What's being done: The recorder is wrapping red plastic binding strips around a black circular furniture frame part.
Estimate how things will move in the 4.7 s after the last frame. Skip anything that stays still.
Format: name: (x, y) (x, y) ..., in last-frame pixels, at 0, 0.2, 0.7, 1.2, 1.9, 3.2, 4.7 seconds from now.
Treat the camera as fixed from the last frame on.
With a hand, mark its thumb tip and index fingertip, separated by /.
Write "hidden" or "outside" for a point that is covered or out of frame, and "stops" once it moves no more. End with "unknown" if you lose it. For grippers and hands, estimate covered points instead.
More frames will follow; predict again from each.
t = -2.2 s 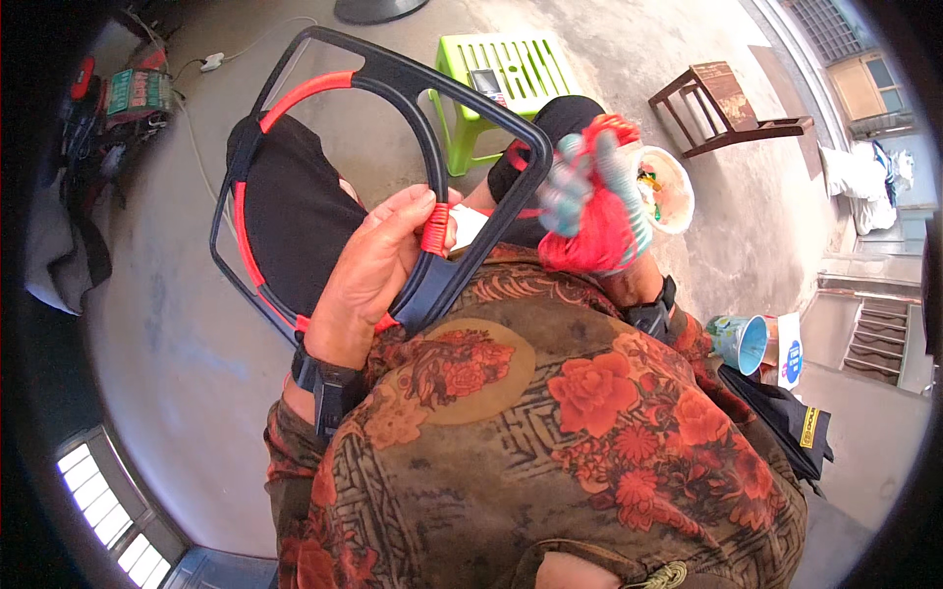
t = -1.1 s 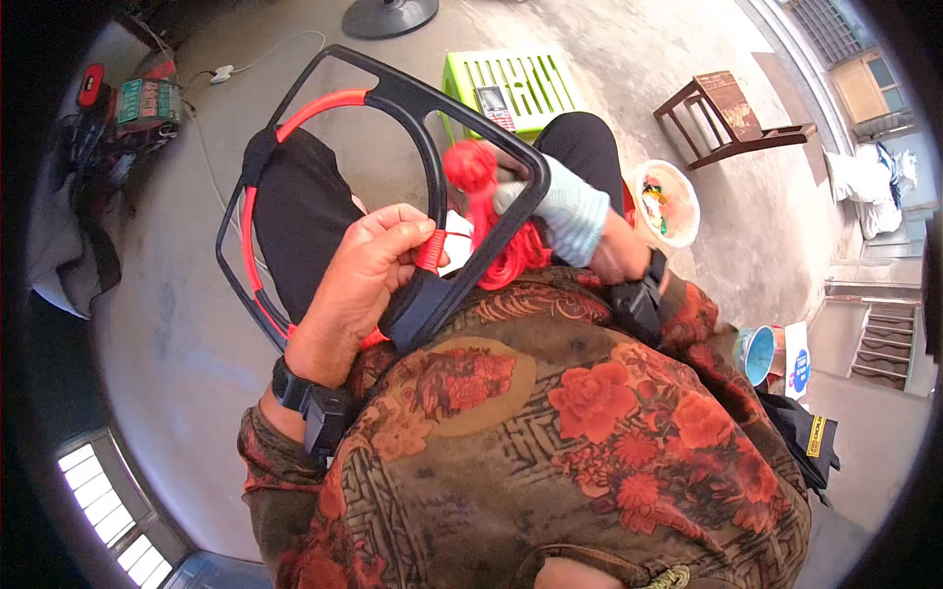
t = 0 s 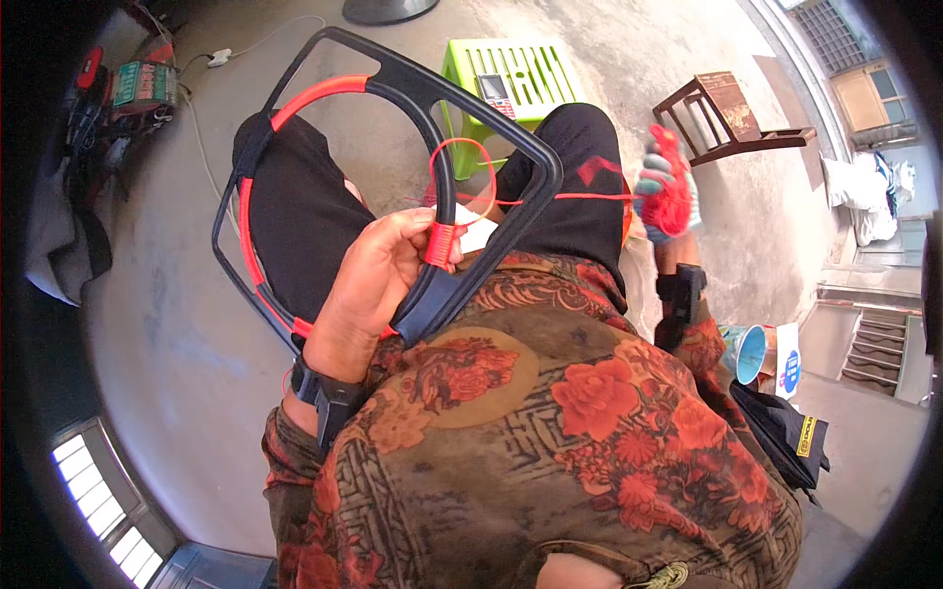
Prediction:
bundle of red plastic binding strip: (669, 186) (705, 209) (667, 199) (438, 218) (450, 190) (502, 207) (603, 194)
left hand: (422, 214)/(454, 224) (418, 209)/(453, 222) (436, 212)/(443, 215) (437, 205)/(454, 208) (414, 200)/(443, 199) (436, 216)/(445, 222) (439, 210)/(446, 216)
right hand: (683, 149)/(666, 148) (716, 182)/(705, 189) (683, 167)/(666, 168) (416, 193)/(415, 163) (463, 126)/(445, 135) (515, 196)/(488, 172) (615, 165)/(596, 162)

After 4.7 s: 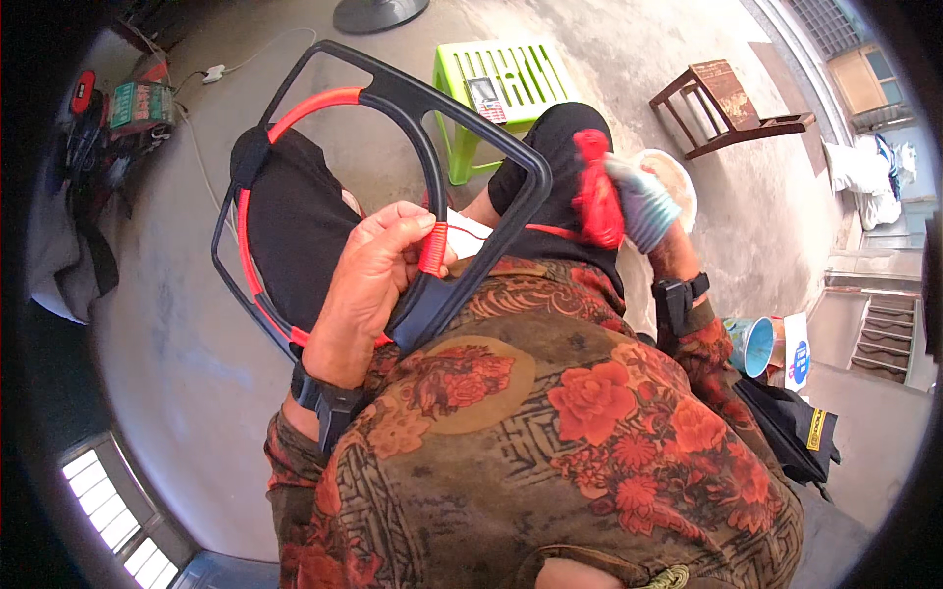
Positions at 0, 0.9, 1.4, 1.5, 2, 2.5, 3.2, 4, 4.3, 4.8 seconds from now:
bundle of red plastic binding strip: (597, 193) (481, 139) (668, 203) (648, 195) (440, 199) (409, 179) (646, 208) (448, 197) (459, 201) (622, 145)
left hand: (426, 218)/(433, 224) (402, 206)/(428, 219) (427, 209)/(439, 216) (427, 210)/(437, 212) (428, 221)/(438, 226) (385, 192)/(426, 190) (428, 204)/(443, 214) (423, 210)/(444, 221) (409, 191)/(446, 197) (423, 210)/(451, 214)
right hand: (607, 163)/(588, 160) (539, 80)/(504, 97) (689, 159)/(662, 160) (671, 150)/(651, 154) (440, 174)/(412, 148) (468, 114)/(435, 123) (661, 166)/(633, 172) (450, 147)/(427, 126) (446, 155)/(421, 175) (645, 94)/(615, 102)

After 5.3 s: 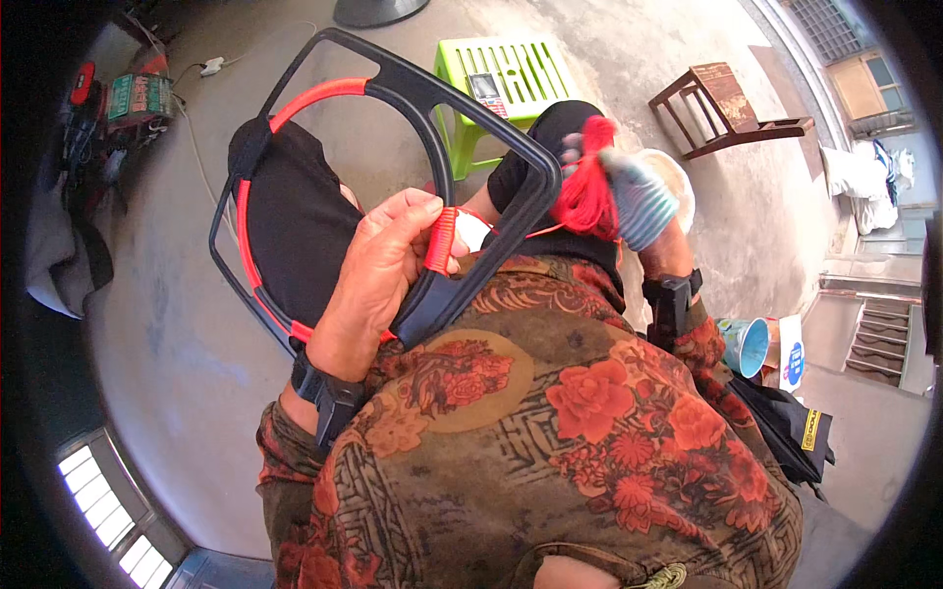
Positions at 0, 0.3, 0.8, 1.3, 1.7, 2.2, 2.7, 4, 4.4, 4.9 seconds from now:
black plastic frame with circular ring: (377, 188) (380, 189) (373, 193) (377, 194) (384, 192) (381, 184) (362, 157) (440, 143) (462, 141) (452, 140)
bundle of red plastic binding strip: (588, 184) (486, 201) (446, 199) (624, 227) (601, 231) (569, 258) (534, 221) (576, 202) (585, 208) (574, 210)
left hand: (432, 201)/(442, 209) (433, 209)/(444, 214) (403, 195)/(447, 201) (421, 202)/(455, 209) (438, 215)/(459, 222) (442, 210)/(448, 227) (414, 196)/(417, 211) unknown
right hand: (609, 146)/(577, 139) (489, 186)/(457, 148) (448, 138)/(417, 151) (625, 171)/(592, 201) (593, 173)/(567, 188) (542, 274)/(531, 251) (520, 175)/(489, 189) (564, 152)/(548, 169) (581, 160)/(561, 175) (572, 160)/(551, 171)

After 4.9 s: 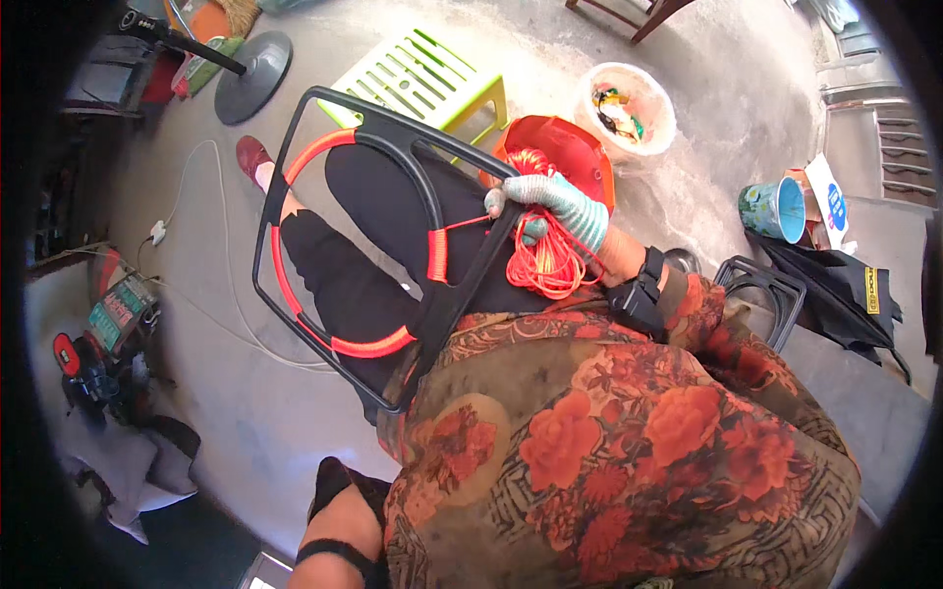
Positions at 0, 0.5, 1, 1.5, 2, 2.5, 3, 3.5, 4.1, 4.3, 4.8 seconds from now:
black plastic frame with circular ring: (383, 243) (390, 228) (389, 218) (367, 278) (342, 281) (340, 292) (342, 302) (337, 306) (343, 302) (348, 301) (353, 289)
bundle of red plastic binding strip: (542, 239) (550, 239) (556, 235) (515, 207) (549, 175) (405, 259) (396, 265) (516, 215) (423, 260) (402, 279) (404, 280)
left hand: outside (357, 261)/(368, 248) (431, 245)/(433, 239) (402, 305)/(403, 302) (388, 301)/(405, 293) (384, 297)/(400, 292) (361, 292)/(400, 280) (374, 290)/(403, 292) (386, 291)/(402, 292) (380, 289)/(404, 285) (365, 280)/(398, 264)
right hand: (513, 185)/(499, 206) (509, 200)/(500, 219) (521, 175)/(508, 197) (482, 175)/(469, 170) (552, 127)/(516, 132) (394, 253)/(366, 213) (404, 174)/(390, 189) (520, 162)/(494, 197) (416, 248)/(396, 249) (371, 265)/(362, 241) (375, 207)/(357, 241)

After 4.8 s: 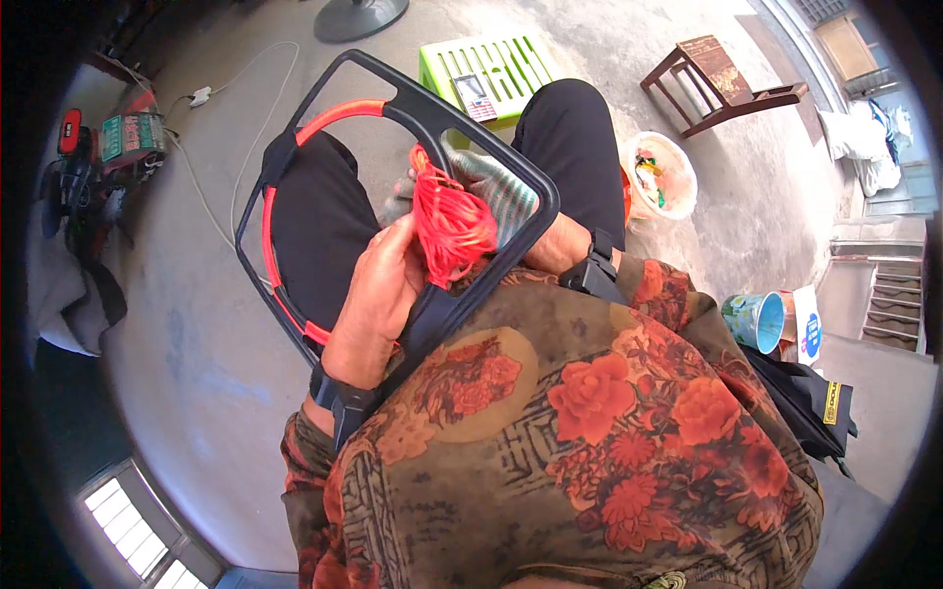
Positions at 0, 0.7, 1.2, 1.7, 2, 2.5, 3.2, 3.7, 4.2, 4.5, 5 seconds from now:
bundle of red plastic binding strip: (449, 218) (563, 217) (575, 190) (461, 209) (412, 182) (688, 191) (700, 172) (503, 213) (455, 209) (459, 207) (451, 220)
left hand: (406, 206)/(443, 206) (431, 211)/(441, 223) (425, 217)/(430, 220) (429, 210)/(449, 213) (413, 216)/(445, 222) (416, 207)/(449, 221) (430, 212)/(438, 218) (432, 222)/(436, 223) (424, 211)/(444, 219) (438, 213)/(446, 228) (425, 216)/(441, 221)
right hand: (458, 140)/(424, 162) (627, 146)/(580, 152) (606, 156)/(582, 145) (453, 172)/(420, 173) (477, 126)/(452, 131) (706, 147)/(684, 155) (725, 138)/(706, 150) (504, 217)/(486, 187) (472, 198)/(441, 196) (462, 200)/(435, 191) (444, 217)/(425, 178)

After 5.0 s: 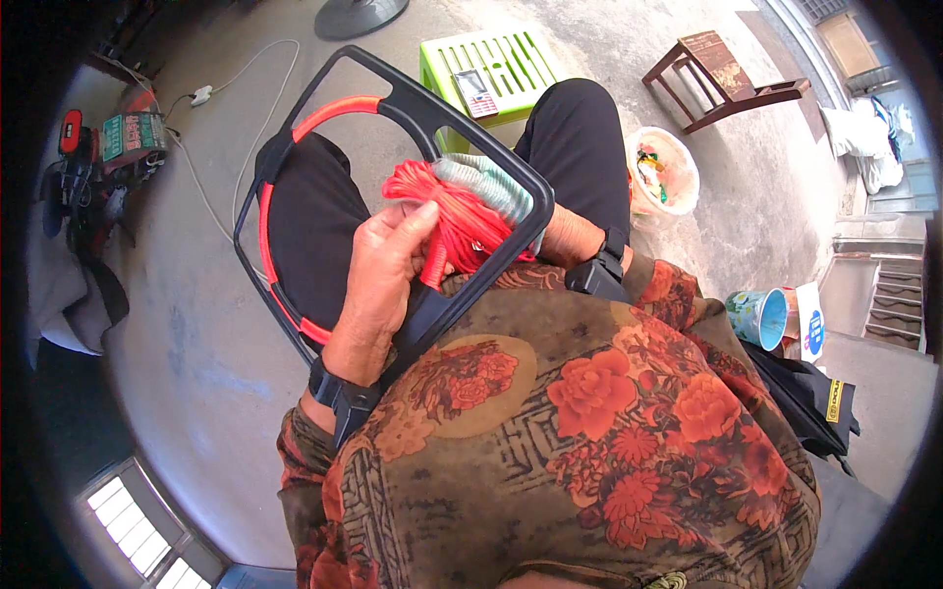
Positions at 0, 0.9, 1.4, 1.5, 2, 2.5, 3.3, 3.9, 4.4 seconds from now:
bundle of red plastic binding strip: (452, 211) (643, 156) (597, 177) (542, 200) (460, 209) (545, 130) (600, 167) (453, 199) (462, 202)
right hand: (445, 208)/(426, 169) (665, 109)/(639, 110) (619, 134)/(587, 133) (540, 180)/(522, 177) (501, 183)/(468, 182) (582, 89)/(542, 94) (612, 127)/(573, 131) (430, 147)/(432, 164) (446, 156)/(428, 142)

